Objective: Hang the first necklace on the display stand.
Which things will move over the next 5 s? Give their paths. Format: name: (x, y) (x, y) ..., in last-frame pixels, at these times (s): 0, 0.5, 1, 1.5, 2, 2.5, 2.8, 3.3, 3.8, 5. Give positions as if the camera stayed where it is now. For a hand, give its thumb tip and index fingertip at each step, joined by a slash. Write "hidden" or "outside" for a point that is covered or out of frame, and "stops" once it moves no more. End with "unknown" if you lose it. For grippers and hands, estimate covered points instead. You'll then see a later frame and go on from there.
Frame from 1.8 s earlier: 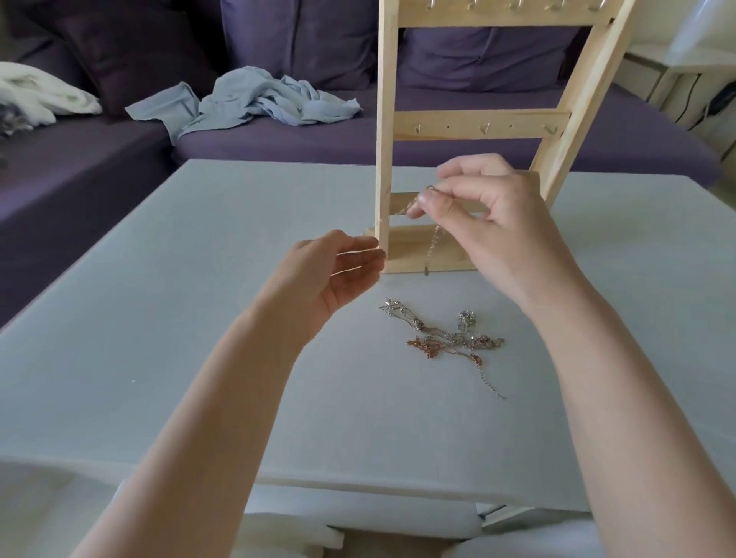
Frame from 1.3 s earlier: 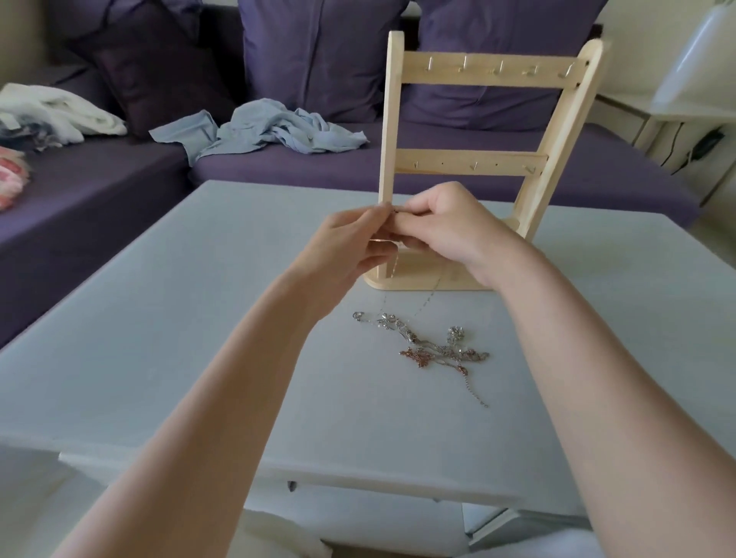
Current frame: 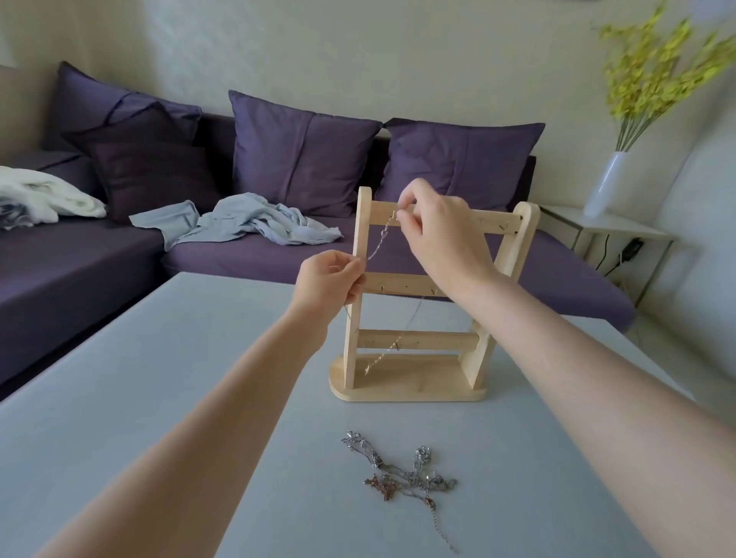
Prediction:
thin silver pendant necklace: (420, 303) (402, 269) (392, 295) (380, 304) stops
silver chain necklace: (422, 457) (422, 457) (422, 457) (422, 457) (419, 464) (398, 431) (405, 406) (399, 403) (419, 398) (378, 382)
left hand: (358, 262)/(364, 268) (367, 290)/(373, 296) (365, 344)/(369, 349) (364, 387)/(368, 388) (396, 439)/(401, 436) (393, 409)/(401, 412) (401, 389)/(411, 399) (403, 394)/(394, 391) (412, 405)/(407, 407) (373, 362)/(377, 369)
right hand: (404, 200)/(405, 203) (413, 283)/(407, 295) (384, 351)/(384, 358) (403, 371)/(397, 373) (424, 450)/(415, 448) (394, 411)/(401, 413) (402, 384)/(416, 384) (400, 393)/(399, 381) (433, 377)/(447, 369) (389, 375)/(377, 394)

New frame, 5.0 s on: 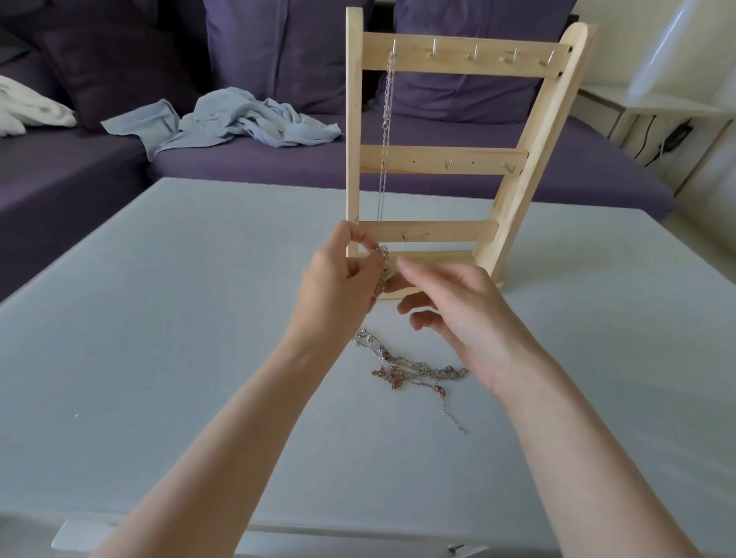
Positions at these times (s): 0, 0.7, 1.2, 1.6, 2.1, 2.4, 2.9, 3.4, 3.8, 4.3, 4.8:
silver chain necklace: (381, 270) (410, 289) (383, 289) (417, 293) (415, 283) (400, 283) (404, 293) (408, 301) (403, 295) (409, 306) (415, 282)
left hand: (374, 250)/(378, 255) (417, 263)/(420, 289) (389, 253)/(400, 267) (394, 279)/(407, 269) (407, 273)/(413, 276) (399, 265)/(407, 279) (400, 275)/(411, 288) (417, 283)/(412, 271) (402, 271)/(398, 264) (406, 298)/(419, 292) (409, 270)/(412, 268)
right hand: (392, 261)/(380, 283) (430, 268)/(427, 274) (403, 267)/(399, 271) (420, 270)/(416, 272) (413, 276)/(410, 275) (406, 270)/(401, 279) (404, 280)/(401, 284) (407, 284)/(404, 295) (407, 294)/(407, 305) (421, 280)/(422, 283) (411, 278)/(414, 282)

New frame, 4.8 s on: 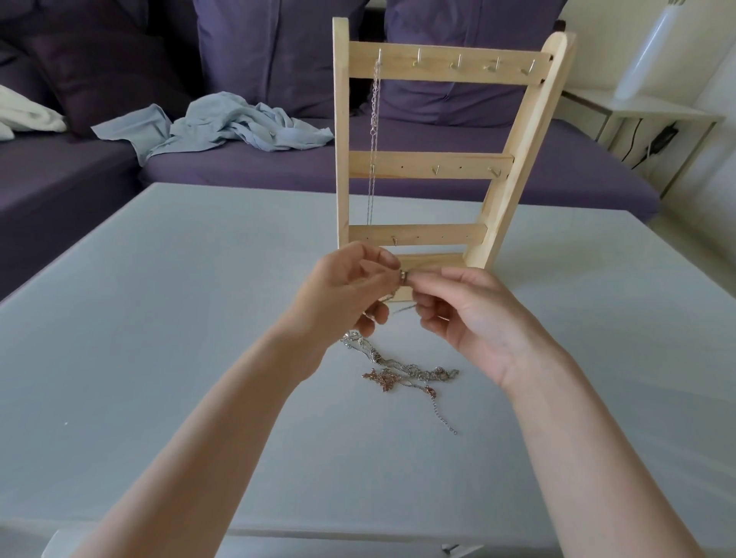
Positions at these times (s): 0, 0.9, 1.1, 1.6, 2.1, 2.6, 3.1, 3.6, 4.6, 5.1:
silver chain necklace: (403, 285) (399, 307) (398, 296) (406, 306) (408, 299) (416, 325) (422, 317) (410, 319) (413, 278) (418, 308)
left hand: (398, 274)/(399, 271) (409, 280)/(404, 278) (395, 283)/(400, 282) (402, 298)/(405, 296) (411, 279)/(394, 272) (417, 308)/(402, 289) (418, 299)/(426, 292) (412, 295)/(422, 289) (374, 253)/(368, 259) (416, 282)/(413, 290)
right hand: (399, 281)/(401, 286) (406, 266)/(403, 289) (399, 290)/(392, 297) (405, 294)/(402, 298) (405, 280)/(411, 286) (410, 298)/(415, 327) (412, 286)/(415, 307) (411, 289)/(412, 303) (421, 279)/(433, 290) (418, 288)/(412, 296)

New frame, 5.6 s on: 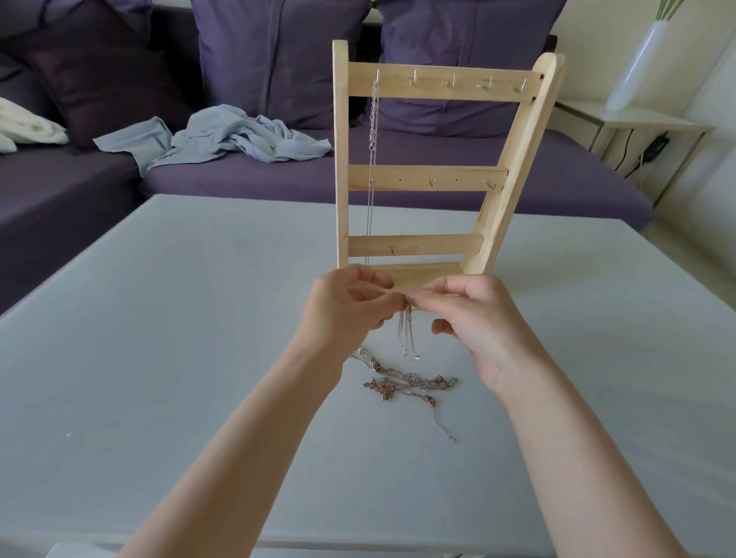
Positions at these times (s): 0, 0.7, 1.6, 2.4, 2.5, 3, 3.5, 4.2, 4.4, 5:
silver chain necklace: (407, 322) (397, 341) (395, 301) (420, 340) (413, 336) (411, 327) (433, 322) (406, 325) (412, 313) (418, 341)
left hand: (405, 297)/(395, 287) (407, 308)/(393, 295) (397, 280)/(388, 277) (417, 311)/(407, 301) (410, 307)/(403, 299) (415, 305)/(414, 307) (378, 281)/(386, 296) (309, 260)/(305, 261) (365, 286)/(376, 299) (415, 319)/(414, 339)
right hand: (401, 291)/(405, 300) (404, 312)/(400, 324) (400, 298)/(395, 295) (417, 317)/(427, 331) (415, 315)/(418, 329) (412, 304)/(410, 307) (441, 292)/(445, 299) (439, 300)/(442, 314) (426, 298)/(430, 306) (415, 309)/(419, 328)

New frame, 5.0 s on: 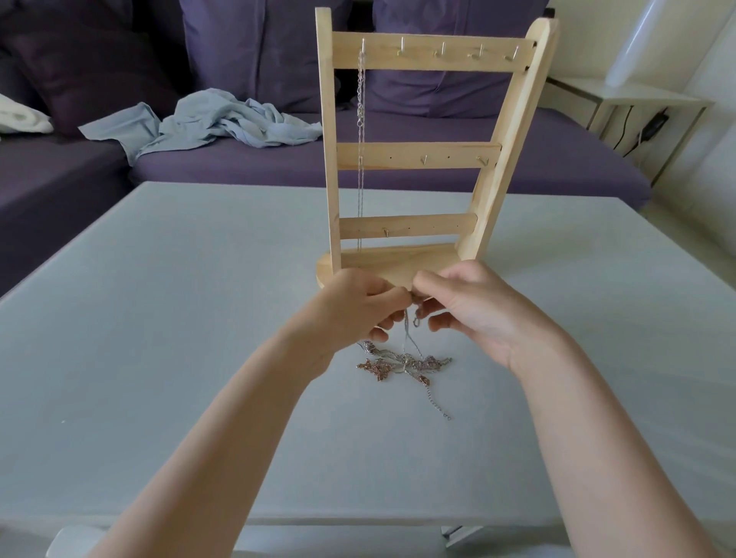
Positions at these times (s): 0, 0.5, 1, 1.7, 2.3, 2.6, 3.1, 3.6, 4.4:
silver chain necklace: (411, 320) (418, 305) (401, 309) (401, 314) (397, 314) (394, 322) (408, 306) (387, 293) (409, 270)
left hand: (408, 298)/(407, 318) (384, 282)/(382, 284) (397, 289)/(416, 285) (394, 299)/(409, 301) (394, 292)/(396, 301) (407, 305)/(398, 309) (405, 297)/(407, 312) (381, 269)/(383, 274) (373, 285)/(375, 290)
right hand: (407, 288)/(412, 307) (419, 281)/(420, 292) (402, 295)/(399, 301) (400, 295)/(409, 278) (399, 296)/(404, 276) (407, 305)/(408, 287) (431, 268)/(424, 277) (417, 265)/(430, 304) (473, 217)/(451, 242)

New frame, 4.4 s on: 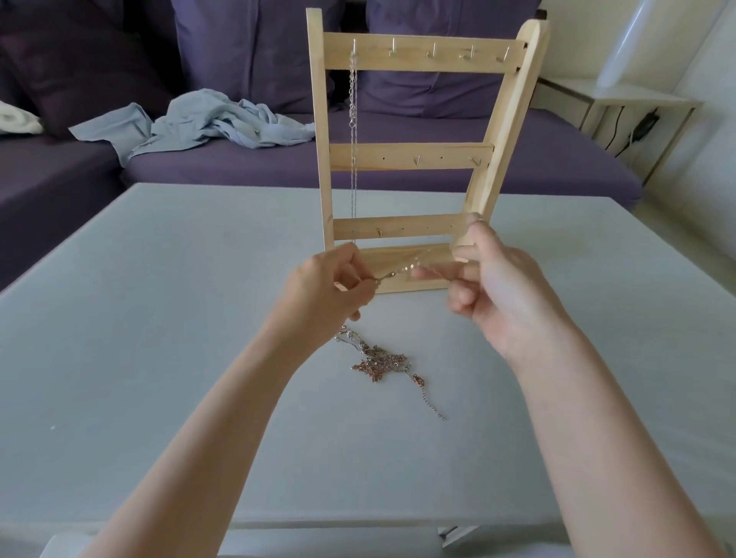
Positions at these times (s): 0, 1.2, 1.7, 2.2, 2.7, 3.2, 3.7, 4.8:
silver chain necklace: (403, 270) (406, 310) (379, 308) (392, 309) (392, 295) (411, 290) (412, 303) (375, 297)
left hand: (366, 286)/(368, 290) (391, 293)/(386, 297) (378, 285)/(384, 293) (385, 288)/(390, 302) (394, 270)/(387, 274) (419, 260)/(410, 266) (411, 270)/(415, 281) (365, 244)/(387, 239)
right hand: (465, 217)/(443, 242) (400, 288)/(397, 303) (401, 269)/(389, 278) (391, 290)/(398, 296) (385, 279)/(395, 292) (406, 263)/(395, 278) (414, 260)/(423, 274) (391, 275)/(393, 290)

